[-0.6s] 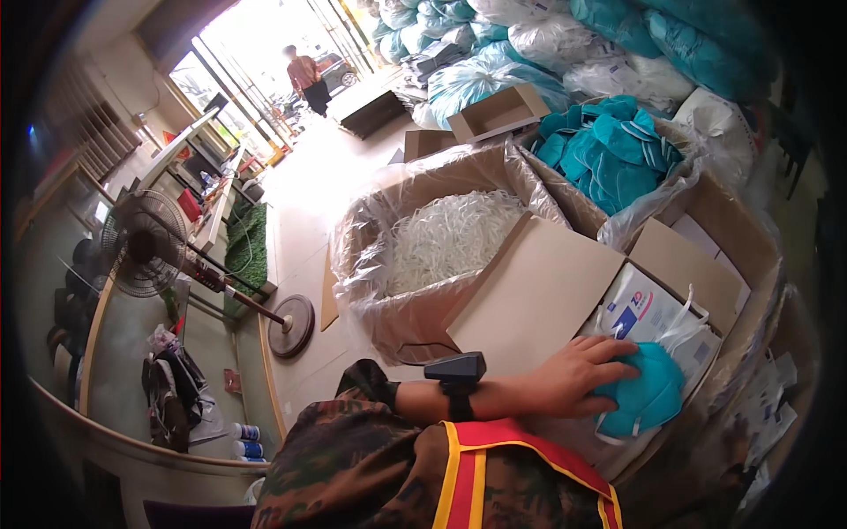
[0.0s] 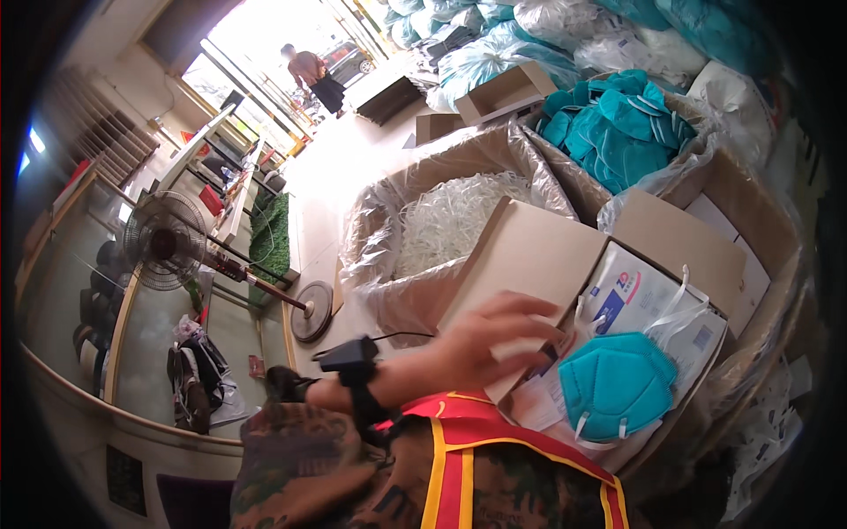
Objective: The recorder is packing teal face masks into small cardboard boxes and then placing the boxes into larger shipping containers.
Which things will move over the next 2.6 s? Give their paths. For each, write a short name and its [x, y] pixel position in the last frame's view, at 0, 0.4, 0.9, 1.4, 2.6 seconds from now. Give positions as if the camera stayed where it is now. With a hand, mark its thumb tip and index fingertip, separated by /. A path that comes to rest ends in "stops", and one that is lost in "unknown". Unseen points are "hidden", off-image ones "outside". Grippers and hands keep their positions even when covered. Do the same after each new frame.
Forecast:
left hand: [536, 360]/[553, 336] [320, 448]/[319, 441] [373, 456]/[362, 448] [376, 457]/[362, 446] [330, 369]/[309, 349]
right hand: [638, 436]/[649, 416] [720, 445]/[730, 427] [754, 404]/[761, 387] [740, 429]/[748, 416] [742, 414]/[747, 403]

